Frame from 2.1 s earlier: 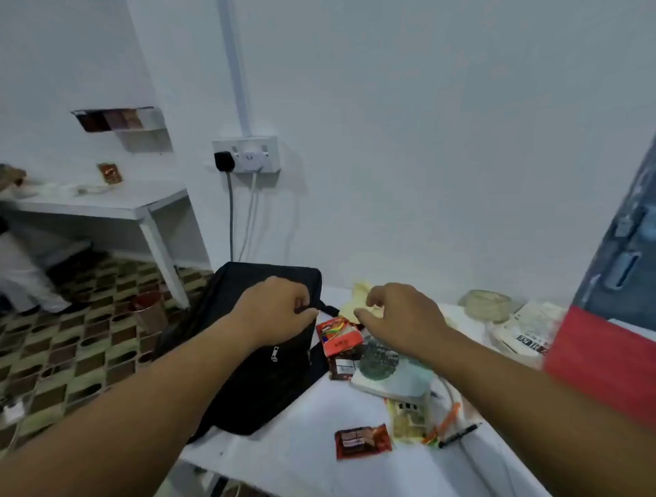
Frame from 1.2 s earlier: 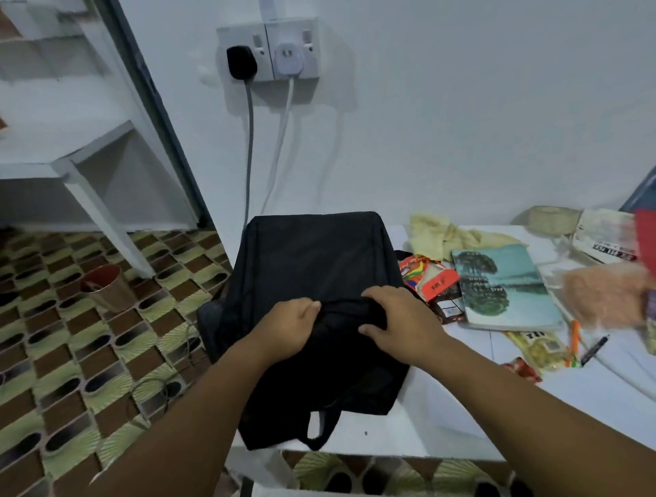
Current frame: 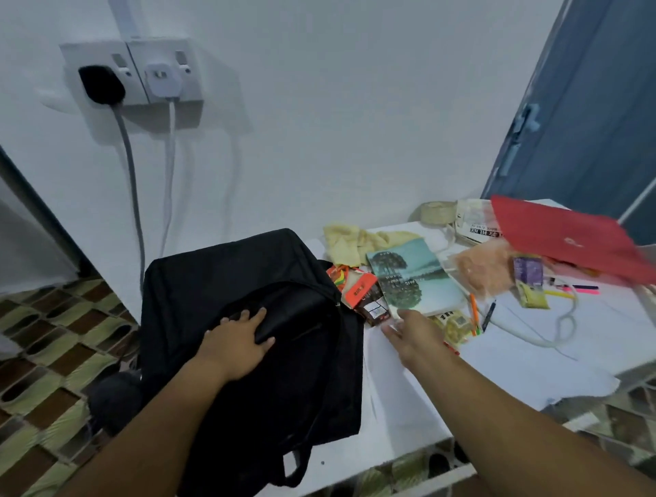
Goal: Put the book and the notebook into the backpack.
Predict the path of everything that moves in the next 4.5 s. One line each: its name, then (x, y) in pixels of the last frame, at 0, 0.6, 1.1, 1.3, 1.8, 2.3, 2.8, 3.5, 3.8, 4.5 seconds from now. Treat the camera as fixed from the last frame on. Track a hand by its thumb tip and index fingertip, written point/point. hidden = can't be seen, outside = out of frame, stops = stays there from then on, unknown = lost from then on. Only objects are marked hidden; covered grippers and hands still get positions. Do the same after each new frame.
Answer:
black backpack: (256, 354) (265, 358) (246, 361) (242, 368) (269, 360) (261, 361) (221, 330) stops
teal book with tree cover: (412, 279) (398, 234) (317, 302) (286, 325) (279, 301) (260, 332) hidden hidden hidden hidden
gray notebook: hidden hidden hidden hidden hidden hidden outside outside outside (597, 262)
left hand: (275, 335)/(264, 304) (260, 312)/(259, 290) (228, 270)/(231, 246) (237, 273)/(239, 249) (261, 285)/(272, 258) (252, 320)/(260, 295) (409, 271)/(394, 288) (615, 318)/(601, 308) (622, 326)/(598, 317) (566, 253)/(567, 256)
right hand: (394, 315)/(397, 317) (384, 270)/(387, 268) (352, 319)/(359, 317) (325, 335)/(327, 333) (274, 305)/(266, 301) (275, 329)/(275, 337) (472, 281)/(465, 285) outside outside (648, 289)/(645, 281)

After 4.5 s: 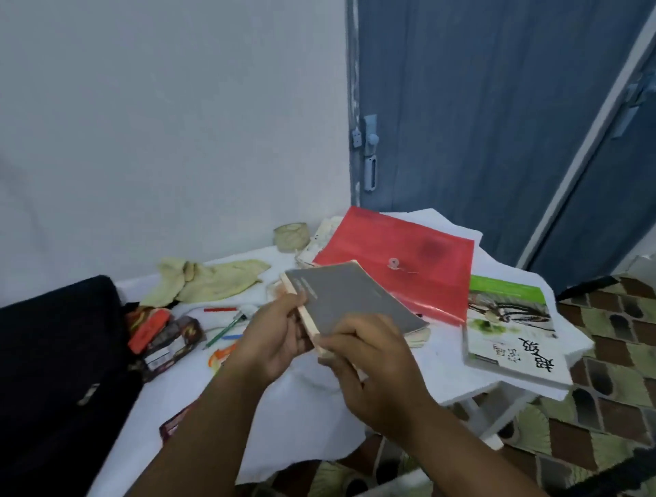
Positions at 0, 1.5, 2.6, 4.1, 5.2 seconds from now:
black backpack: (56, 384) (77, 392) (87, 406) (92, 355) (92, 355)
gray notebook: (351, 302) (70, 421) (33, 374) hidden hidden
left hand: (303, 297)/(319, 297) outside/(16, 378) outside (236, 360)/(224, 377) (485, 336)/(478, 346)
right hand: (328, 347)/(323, 338) (31, 463)/(23, 438) outside/(11, 351) (286, 378)/(294, 368) (561, 363)/(551, 372)

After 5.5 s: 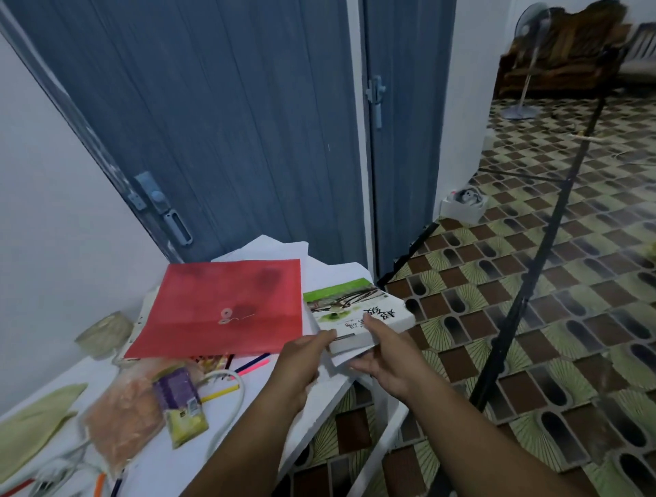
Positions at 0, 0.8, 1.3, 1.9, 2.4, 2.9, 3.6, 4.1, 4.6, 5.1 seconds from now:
green and white book: (356, 310) (135, 440) outside hidden hidden hidden outside outside outside hidden
left hand: (334, 330)/(333, 341) (86, 409)/(90, 408) outside outside outside outside outside outside outside outside
right hand: (358, 320)/(357, 321) (216, 396)/(213, 381) outside outside outside outside outside outside outside outside

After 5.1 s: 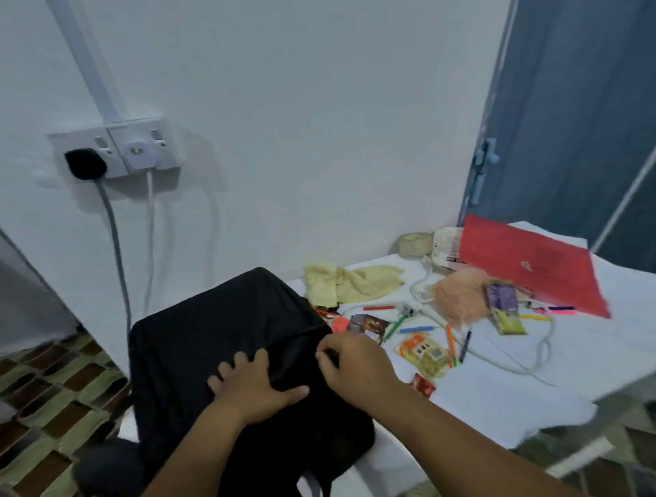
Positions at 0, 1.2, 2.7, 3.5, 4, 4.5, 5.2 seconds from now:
black backpack: (241, 374) (330, 289) (330, 289) (254, 389) (254, 388) (251, 408) (246, 380)
worn white book with black title: (447, 249) (456, 244) (393, 312) (379, 332) (351, 360) (320, 369) (253, 341)
red plastic folder: (531, 263) (570, 237) (514, 254) stops
left hand: (307, 390)/(272, 369) (462, 257)/(436, 266) (348, 299)/(346, 290) (261, 403)/(255, 427) (272, 410)/(238, 383) (207, 330)/(205, 319) (205, 296)/(219, 286)
right hand: (321, 353)/(319, 355) (494, 266)/(490, 261) (421, 293)/(411, 293) (415, 340)/(411, 326) (388, 360)/(382, 346) (361, 364)/(352, 348) (247, 325)/(261, 329)

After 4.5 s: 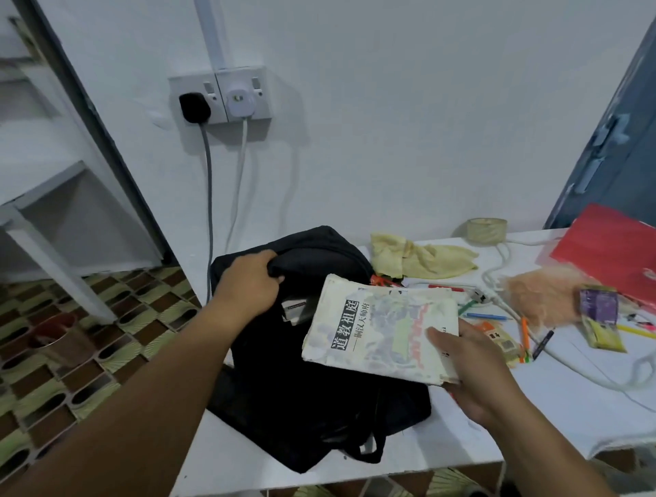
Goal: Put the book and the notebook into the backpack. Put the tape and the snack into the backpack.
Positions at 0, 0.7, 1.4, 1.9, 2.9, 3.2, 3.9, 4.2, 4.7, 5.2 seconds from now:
black backpack: (308, 354) (307, 327) (305, 331) (307, 331) (307, 331) (307, 331) (307, 331) (314, 339) (305, 342) (310, 340)
worn white book with black title: (381, 331) (317, 287) (302, 301) hidden hidden hidden hidden hidden hidden hidden
roll of clear tape: (486, 231) (486, 231) (486, 231) (486, 231) (486, 231) (474, 237) (429, 275) (383, 300) (354, 326) (317, 347)
left hand: (281, 274)/(279, 264) (284, 242)/(296, 235) (290, 283)/(287, 278) (416, 299)/(396, 279) (429, 324)/(411, 320) (427, 322)/(411, 317) (409, 353)/(386, 328) (348, 409)/(336, 384) (244, 306)/(241, 302) (278, 399)/(258, 325)
right hand: (426, 333)/(419, 316) (313, 278)/(323, 285) (326, 301)/(321, 295) (447, 304)/(445, 297) (486, 248)/(484, 223) (488, 250)/(479, 246) (447, 296)/(459, 279) (396, 326)/(408, 307) (361, 372)/(385, 348) (311, 380)/(330, 359)

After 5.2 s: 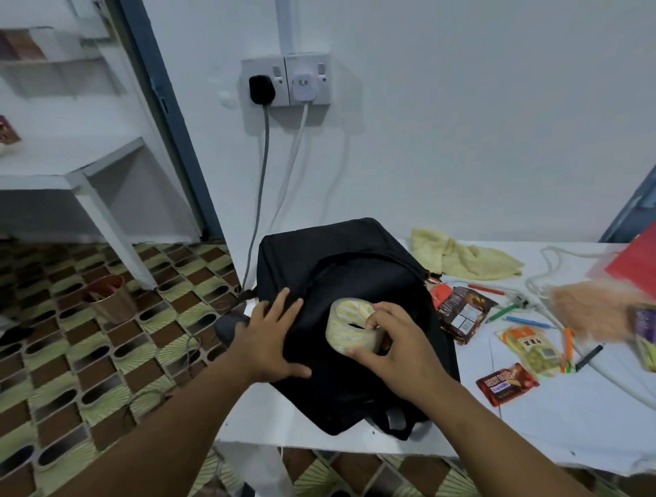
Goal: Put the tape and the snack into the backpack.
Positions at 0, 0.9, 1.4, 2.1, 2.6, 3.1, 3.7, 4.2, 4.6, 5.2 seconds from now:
black backpack: (343, 323) (351, 313) (354, 312) (327, 316) (338, 315) (338, 315) (338, 315) (341, 328) (335, 322) (348, 321)
roll of clear tape: (355, 327) (299, 287) (296, 282) hidden hidden hidden hidden hidden hidden hidden
small red snack packet: (506, 384) (506, 384) (506, 384) (506, 384) (506, 384) (495, 384) (474, 357) (369, 321) hidden hidden
left hand: (314, 369)/(300, 300) (289, 244)/(290, 234) (281, 246)/(286, 235) (327, 280)/(305, 290) (423, 353)/(417, 330) (425, 377)/(433, 363) (346, 339)/(349, 329) (346, 276)/(348, 280) (345, 272)/(347, 275) (348, 283)/(352, 287)
right hand: (349, 354)/(369, 338) (302, 295)/(308, 273) (302, 307)/(285, 296) (356, 324)/(349, 323) (451, 349)/(442, 344) (505, 387)/(496, 363) (479, 364)/(476, 357) (374, 325)/(364, 317) (367, 316)/(359, 297) (446, 332)/(484, 299)

